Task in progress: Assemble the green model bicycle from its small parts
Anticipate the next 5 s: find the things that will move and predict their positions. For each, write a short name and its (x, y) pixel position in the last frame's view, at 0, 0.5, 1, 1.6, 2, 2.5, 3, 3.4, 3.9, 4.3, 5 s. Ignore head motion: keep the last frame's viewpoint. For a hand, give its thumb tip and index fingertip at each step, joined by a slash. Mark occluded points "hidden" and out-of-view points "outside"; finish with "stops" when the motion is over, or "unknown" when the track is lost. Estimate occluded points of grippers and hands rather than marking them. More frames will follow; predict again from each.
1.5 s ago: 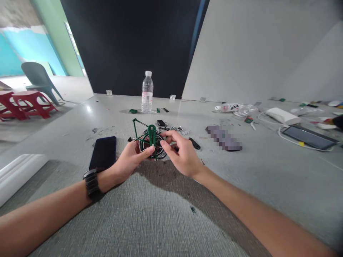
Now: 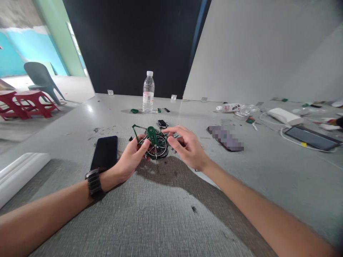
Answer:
green model bicycle frame with wheel: (152, 139) (151, 137) (150, 135) (150, 133) (151, 135) (152, 136) (152, 138) (150, 143) (151, 150) (149, 149) (151, 152)
small black screwdriver: hidden hidden hidden hidden hidden hidden (174, 139) (179, 142) (176, 162) (176, 160) (172, 162)
left hand: (152, 138)/(152, 139) (148, 135)/(151, 139) (148, 136)/(153, 142) (153, 140)/(156, 151) (153, 140)/(155, 147) (152, 140)/(152, 136) (155, 143)/(154, 135) (157, 147)/(156, 139) (158, 151)/(161, 142) (155, 151)/(159, 145) (154, 154)/(160, 146)
right hand: (166, 139)/(161, 134) (164, 139)/(168, 132) (161, 143)/(164, 134) (160, 146)/(164, 129) (165, 139)/(165, 132) (167, 138)/(167, 133) (166, 139)/(163, 134) (170, 140)/(166, 133) (164, 155)/(155, 148) (161, 154)/(158, 149) (160, 156)/(157, 151)

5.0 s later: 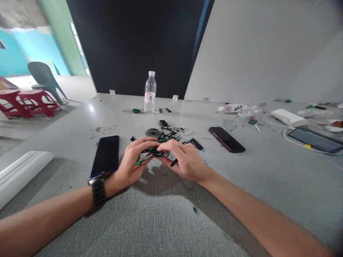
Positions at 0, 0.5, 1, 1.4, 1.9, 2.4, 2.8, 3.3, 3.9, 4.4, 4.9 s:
green model bicycle frame with wheel: (153, 152) (154, 152) (154, 152) (153, 151) (153, 150) (154, 146) stops
small black screwdriver: (174, 163) (175, 162) (175, 160) (174, 161) (175, 159) (178, 151) (185, 139) hidden hidden hidden (180, 139)
left hand: (156, 154)/(162, 146) (157, 153)/(163, 146) (157, 153)/(163, 148) (157, 152)/(161, 148) (158, 151)/(161, 149) (160, 152)/(159, 145) (158, 147)/(156, 144) (160, 148)/(156, 147) (161, 148)/(157, 147) stops
right hand: (162, 157)/(159, 151) (164, 154)/(162, 152) (163, 154)/(162, 154) (164, 153)/(160, 152) (168, 150)/(163, 150) (166, 146)/(164, 146) (176, 137)/(179, 133) (185, 137)/(179, 136) (184, 136)/(179, 138) (178, 146)/(178, 147) (175, 139)/(170, 140)

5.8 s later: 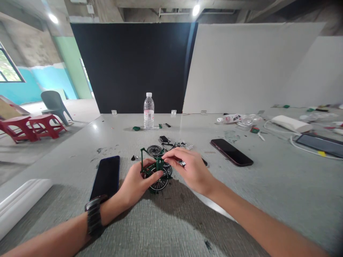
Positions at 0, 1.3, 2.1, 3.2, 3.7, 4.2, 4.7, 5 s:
small black screwdriver: (178, 161) (177, 171) hidden hidden hidden hidden (179, 152) (183, 155)
left hand: (163, 171)/(160, 167) (165, 176)/(163, 174) (164, 175)/(162, 172) (163, 171)/(163, 170) stops
right hand: (167, 159)/(163, 159) (166, 169)/(159, 168) (162, 166)/(160, 166) (163, 165)/(161, 160) (162, 164)/(159, 162) (163, 164)/(160, 161) (175, 146)/(171, 149) (188, 151)/(184, 150)

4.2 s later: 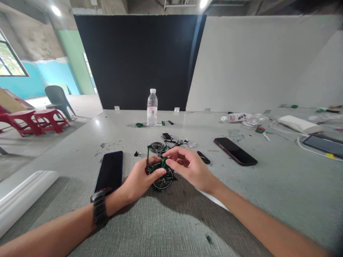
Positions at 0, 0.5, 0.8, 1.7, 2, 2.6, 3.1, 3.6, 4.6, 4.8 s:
small black screwdriver: hidden (184, 150) (187, 152) (196, 159) (195, 159) (193, 160) hidden hidden (192, 173) (192, 173)
right hand: (167, 160)/(164, 158) (180, 144)/(175, 146) (192, 148)/(187, 148) (186, 157)/(188, 157) (193, 152)/(183, 152) (189, 157)/(182, 160) (185, 169)/(176, 172) (184, 169)/(176, 173) (186, 171)/(174, 174) (186, 172)/(173, 175)

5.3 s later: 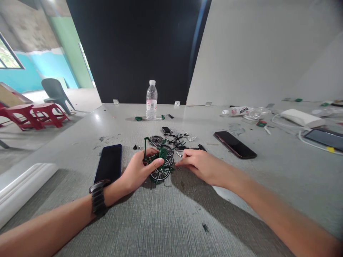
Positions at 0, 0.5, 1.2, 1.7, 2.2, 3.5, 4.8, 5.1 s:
green model bicycle frame with wheel: (159, 159) (158, 159) (157, 157) (158, 156) (162, 170) stops
small black screwdriver: (190, 161) (189, 155) (185, 167) (185, 165) (191, 160) (195, 164) stops
left hand: (164, 158)/(162, 159) (163, 158)/(161, 157) (164, 162)/(157, 156) (163, 162)/(155, 156) (171, 165)/(168, 167) (170, 164)/(168, 169) (171, 167)/(169, 169) (173, 168)/(170, 171)
right hand: (185, 164)/(173, 168) (181, 154)/(173, 154) (171, 158)/(166, 157) (174, 160)/(171, 155) (179, 159)/(175, 155) (184, 160)/(172, 152) (181, 161)/(173, 155) (180, 162)/(176, 157)

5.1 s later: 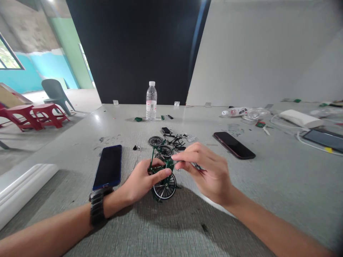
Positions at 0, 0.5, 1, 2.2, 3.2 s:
green model bicycle frame with wheel: (163, 172) (165, 173) (163, 171) (162, 170) (166, 163)
small black screwdriver: (193, 165) (194, 167) (193, 165) (188, 159) (192, 163)
left hand: (172, 169)/(169, 171) (173, 172)/(171, 174) (171, 167)/(170, 171) (169, 165)/(168, 170) (168, 171)/(164, 158)
right hand: (179, 163)/(175, 158) (179, 165)/(174, 160) (178, 164)/(176, 165) (179, 160)/(177, 159) (173, 168)/(171, 158)

